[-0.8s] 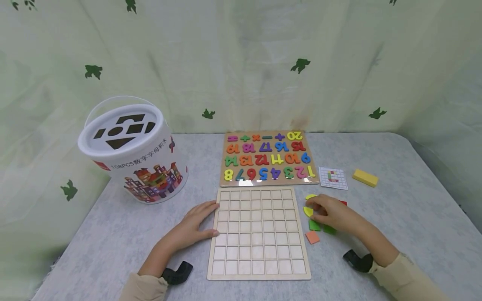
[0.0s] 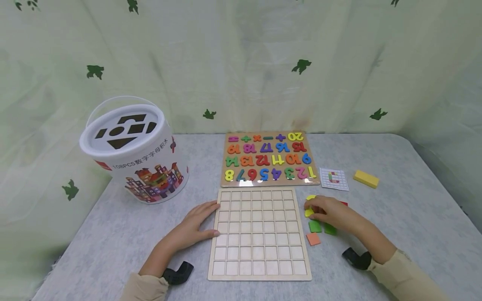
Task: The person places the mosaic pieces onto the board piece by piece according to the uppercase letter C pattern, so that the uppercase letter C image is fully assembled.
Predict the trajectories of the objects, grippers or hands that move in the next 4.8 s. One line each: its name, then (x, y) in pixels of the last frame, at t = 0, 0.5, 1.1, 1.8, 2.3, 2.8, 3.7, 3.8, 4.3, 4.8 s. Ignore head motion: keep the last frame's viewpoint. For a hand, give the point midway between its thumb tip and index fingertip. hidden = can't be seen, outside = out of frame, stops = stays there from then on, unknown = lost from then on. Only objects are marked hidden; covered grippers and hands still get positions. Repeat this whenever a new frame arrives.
yellow quarter-circle tile: (309, 212) (299, 201) (249, 197) (247, 204) stops
red square tile: (344, 204) (344, 204) (344, 204) (344, 204) (344, 204) (344, 204) (344, 204) (344, 204) (343, 204) (319, 190)
right hand: (299, 215) (289, 203) (241, 199) (238, 204) (238, 206) (247, 197) (321, 199) (325, 201) (332, 205) (310, 191)

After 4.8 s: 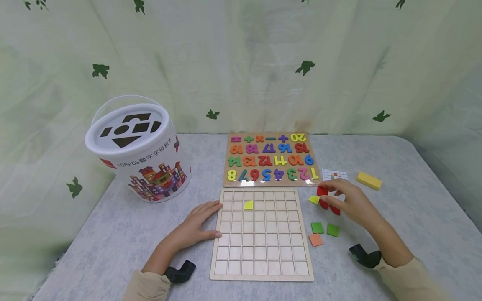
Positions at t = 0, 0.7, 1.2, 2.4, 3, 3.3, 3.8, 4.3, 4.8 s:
red square tile: (322, 191) (264, 191) (262, 204) stops
yellow quarter-circle tile: (314, 200) (314, 200) (314, 200) hidden (314, 200) (312, 201) (307, 198) (279, 191) (270, 202)
right hand: (312, 192) (255, 192) (252, 205) (269, 196) (303, 201) (302, 202) (297, 199) (269, 192) (261, 203)

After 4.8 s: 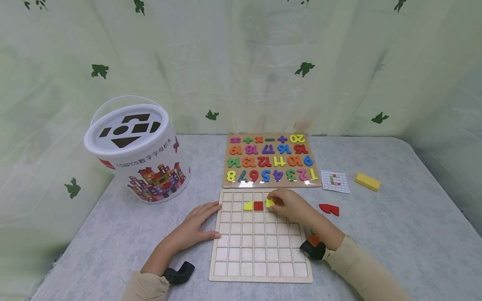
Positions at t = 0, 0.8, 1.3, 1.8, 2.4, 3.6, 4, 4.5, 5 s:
green square tile: (316, 228) (316, 228) (316, 228) (316, 228) (314, 222) (252, 215) (251, 216) stops
right hand: (260, 204) (260, 207) (280, 198) (307, 220) (305, 222) (244, 214) (244, 216) (241, 216) (246, 210)

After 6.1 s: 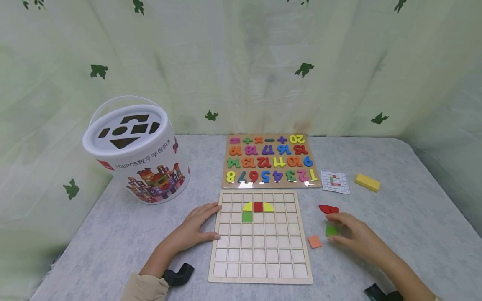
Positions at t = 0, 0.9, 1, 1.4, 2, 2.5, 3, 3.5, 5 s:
green square tile: (331, 232) (319, 220) (312, 218) (273, 208) (251, 221) (250, 229) stops
right hand: (318, 227) (311, 221) (304, 217) (265, 210) (242, 224) (242, 230) (240, 229) (245, 223) (316, 208)

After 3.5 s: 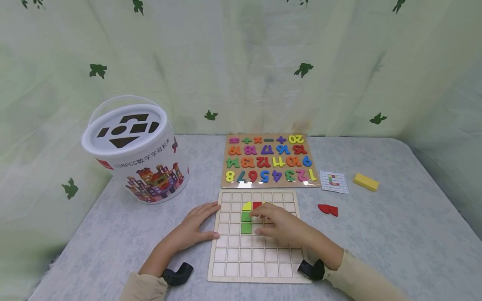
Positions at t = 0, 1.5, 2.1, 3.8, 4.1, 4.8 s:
red quarter-circle tile: (323, 208) (325, 207) (306, 208) (246, 240) stops
right hand: (245, 223) (315, 207) (297, 211) (238, 242) (239, 241) (266, 234)

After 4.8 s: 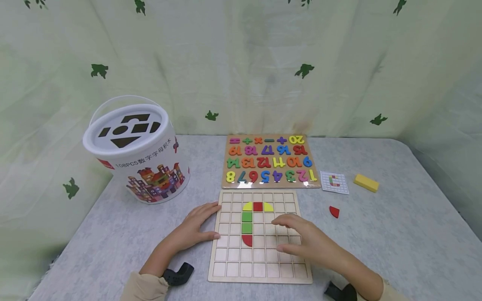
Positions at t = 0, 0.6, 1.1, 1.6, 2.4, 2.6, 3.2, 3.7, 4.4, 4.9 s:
orange square tile: (314, 242) (314, 242) (313, 240) (287, 238) (261, 241) stops
red quarter-circle tile: (334, 212) (334, 212) (334, 212) (334, 212) (334, 212) (334, 212) (334, 212) (334, 212) (333, 209) (314, 216)
right hand: (267, 235) (305, 242) (304, 241) (280, 239) (253, 241) (252, 241) (264, 228) (314, 209) (324, 211) (308, 216)

